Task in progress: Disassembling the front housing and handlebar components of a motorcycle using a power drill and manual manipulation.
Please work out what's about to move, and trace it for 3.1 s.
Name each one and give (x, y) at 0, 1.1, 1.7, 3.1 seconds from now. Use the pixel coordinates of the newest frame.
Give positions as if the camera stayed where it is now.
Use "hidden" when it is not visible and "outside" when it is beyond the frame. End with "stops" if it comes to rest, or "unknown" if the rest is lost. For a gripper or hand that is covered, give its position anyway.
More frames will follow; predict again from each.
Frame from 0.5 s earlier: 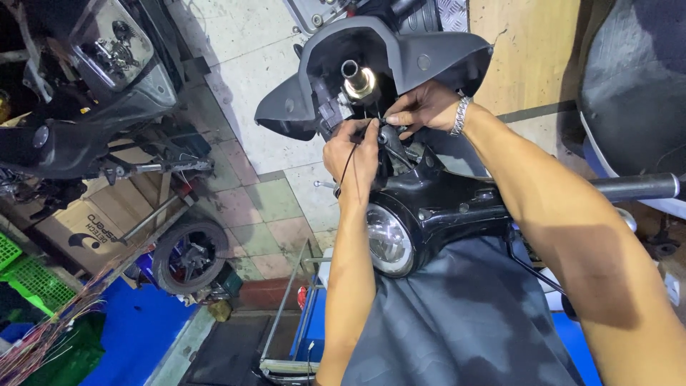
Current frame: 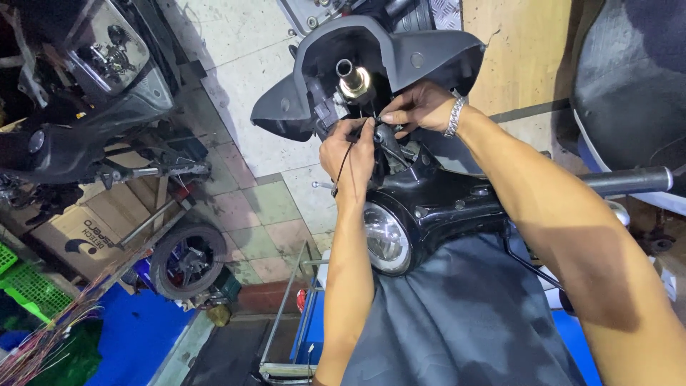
thin black cable tie: (353, 145) (372, 119) stops

